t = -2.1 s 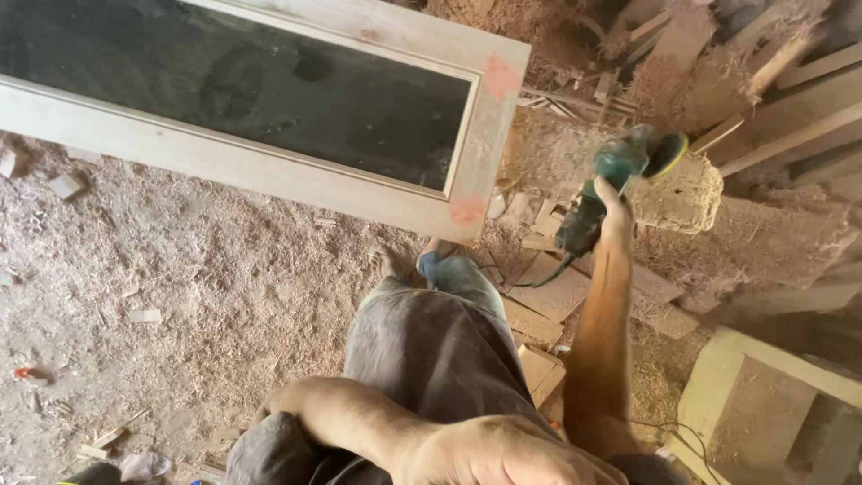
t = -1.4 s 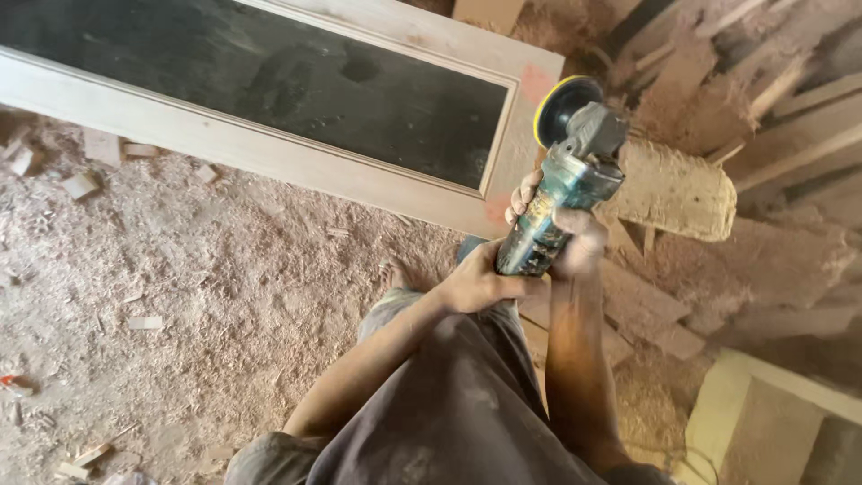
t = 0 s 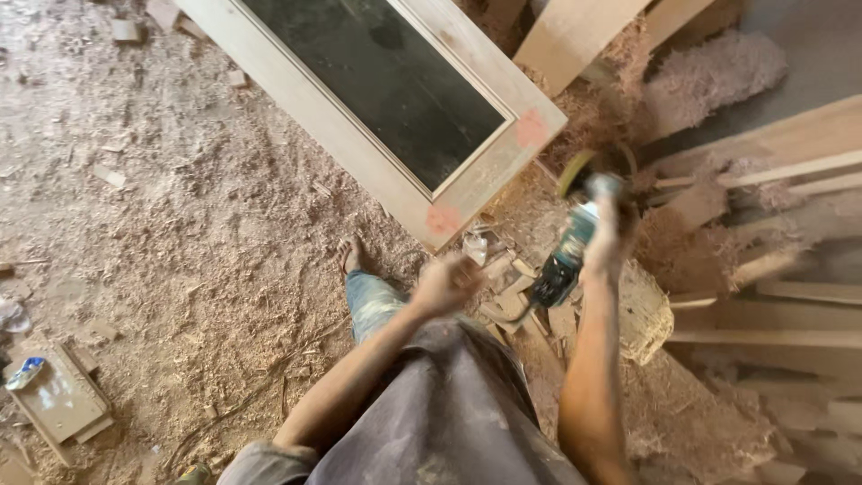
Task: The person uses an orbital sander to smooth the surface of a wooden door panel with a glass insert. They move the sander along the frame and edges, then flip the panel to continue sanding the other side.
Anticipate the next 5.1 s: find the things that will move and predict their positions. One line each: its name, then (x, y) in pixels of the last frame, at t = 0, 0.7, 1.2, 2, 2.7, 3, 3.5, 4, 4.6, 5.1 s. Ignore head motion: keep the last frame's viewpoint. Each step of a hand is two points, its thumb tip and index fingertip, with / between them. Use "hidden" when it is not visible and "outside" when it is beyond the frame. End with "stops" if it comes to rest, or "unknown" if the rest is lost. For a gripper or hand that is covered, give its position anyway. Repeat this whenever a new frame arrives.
green corded disc sander: (582, 226) (486, 217) (477, 188) (566, 110) (518, 154) (475, 197) (529, 188) (589, 119) (533, 167) (575, 98)
left hand: (473, 274)/(473, 270) (376, 154)/(363, 167) (379, 137)/(363, 152) (388, 132)/(358, 151) (385, 138)/(361, 159) (384, 139)/(363, 165) (389, 142)/(367, 161) (394, 138)/(369, 156) (393, 131)/(369, 152) (392, 128)/(374, 149)
right hand: (601, 196)/(591, 189) (455, 228)/(465, 196) (454, 200)/(460, 162) (547, 124)/(563, 86) (500, 166)/(510, 131) (453, 211)/(462, 175) (498, 202)/(520, 163) (568, 132)/(590, 92) (513, 175)/(528, 134) (556, 111)/(582, 73)

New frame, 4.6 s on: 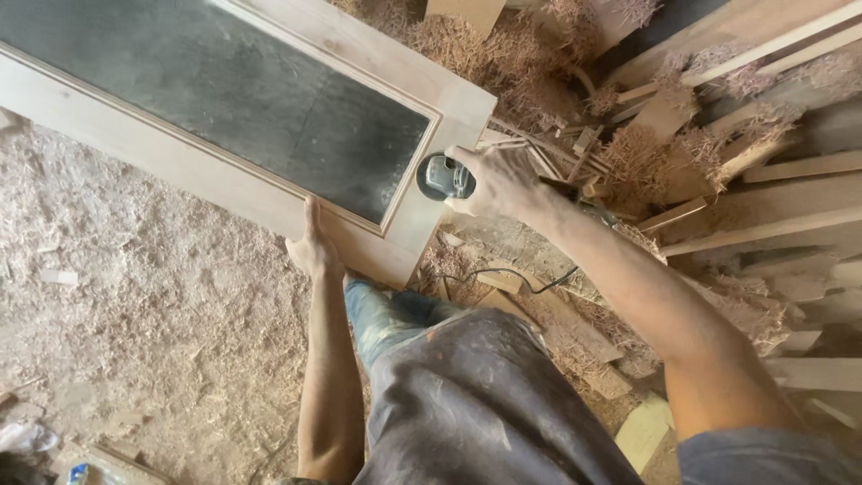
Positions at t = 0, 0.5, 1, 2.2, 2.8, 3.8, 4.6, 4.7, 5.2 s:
green corded disc sander: (471, 181) (488, 91) (470, 210) (466, 331) (488, 337) (439, 323) (301, 264) (325, 278) (492, 340)
left hand: (312, 197)/(299, 220) (309, 196)/(302, 216) (324, 195)/(309, 212) (497, 402)/(504, 383) (514, 388)/(512, 370) (467, 379)/(464, 359) (355, 331)/(355, 309) (379, 345)/(380, 322) (522, 395)/(521, 373)
right hand: (454, 196)/(454, 148) (473, 111)/(485, 61) (450, 230)/(459, 187) (443, 322)/(474, 300) (480, 330)/(511, 316) (422, 320)/(462, 299) (270, 263)/(308, 234) (300, 275)/(334, 248) (479, 334)/(515, 319)

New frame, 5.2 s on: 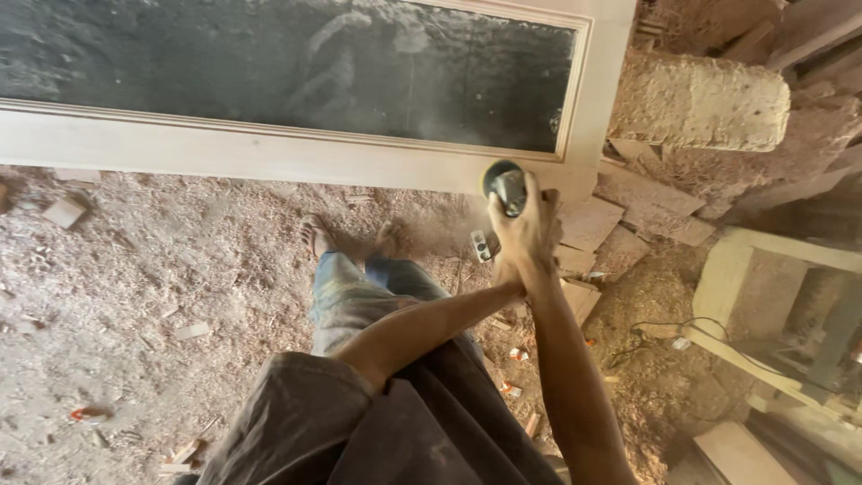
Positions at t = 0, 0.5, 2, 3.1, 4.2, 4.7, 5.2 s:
green corded disc sander: (512, 207) (491, 187) (518, 190) (144, 186) outside (148, 165) (365, 165)
left hand: (560, 250)/(554, 231) (532, 231)/(524, 214) (552, 244)/(548, 223) (234, 210)/(227, 201) unknown
right hand: (495, 204)/(528, 177) (471, 186)/(505, 156) (500, 185)/(536, 162) (98, 193)/(100, 140) outside (133, 175)/(135, 122) (346, 167)/(379, 132)

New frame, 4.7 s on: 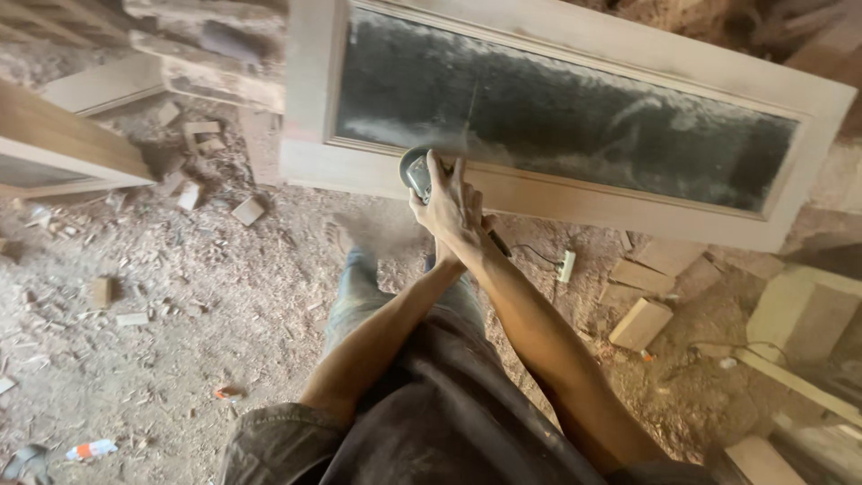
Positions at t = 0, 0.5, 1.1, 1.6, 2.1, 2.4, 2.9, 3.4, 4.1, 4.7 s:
green corded disc sander: (434, 189) (593, 197) (611, 209) (493, 206) (358, 229) (293, 229) (344, 225) (536, 233) (619, 223) (403, 226)
right hand: (416, 196)/(434, 152) (576, 197)/(611, 169) (595, 206)/(632, 182) (472, 210)/(502, 165) (341, 239)/(347, 185) (275, 241)/(278, 191) (327, 236)/(336, 195) (521, 236)/(550, 203) (609, 215)/(644, 195) (386, 238)/(389, 189)

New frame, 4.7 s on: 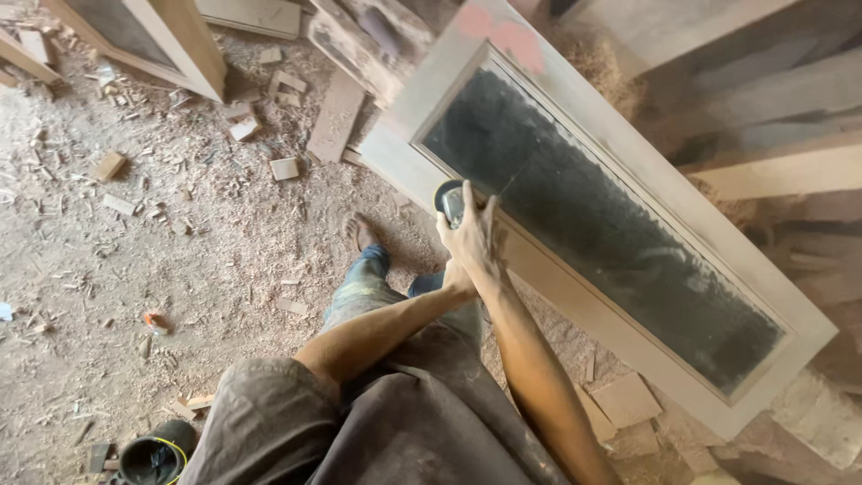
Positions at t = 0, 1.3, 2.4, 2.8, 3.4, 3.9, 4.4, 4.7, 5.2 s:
green corded disc sander: (461, 217) (417, 43) (374, 98) (368, 141) (446, 31) (377, 39) (357, 64) (393, 14) (461, 70)
right hand: (440, 218)/(470, 180) (394, 51)/outside (356, 110)/(342, 60) (351, 155)/(331, 107) (423, 37)/outside (355, 48)/outside (326, 62)/(329, 7) outside (443, 52)/(473, 6)

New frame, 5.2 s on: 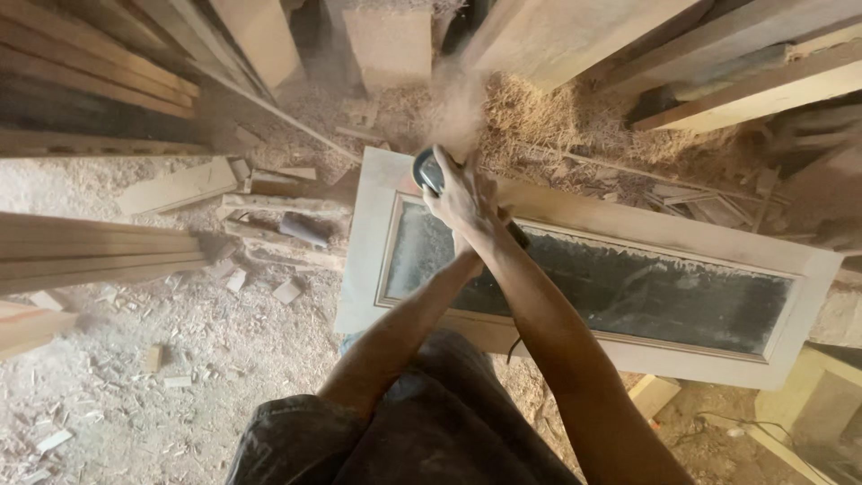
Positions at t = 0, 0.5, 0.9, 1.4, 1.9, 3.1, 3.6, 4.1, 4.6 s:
green corded disc sander: (446, 183) (576, 218) (547, 199) (432, 147) (371, 145) (465, 158) (461, 163) (590, 199) (663, 223)
left hand: (502, 231)/(501, 225) (598, 263)/(596, 257) (566, 240)/(565, 235) (466, 187)/(467, 184) (419, 173)/(425, 171) (504, 197)/(501, 199) (509, 205)/(508, 206) (612, 235)/(609, 236) (679, 248)/(672, 247)
right hand: (429, 194)/(439, 147) (569, 218)/(602, 187) (539, 198)/(573, 164) (418, 150)/(439, 101) (354, 152)/(356, 95) (449, 156)/(478, 118) (442, 163)/(465, 118) (586, 198)/(619, 166) (662, 219)/(698, 196)

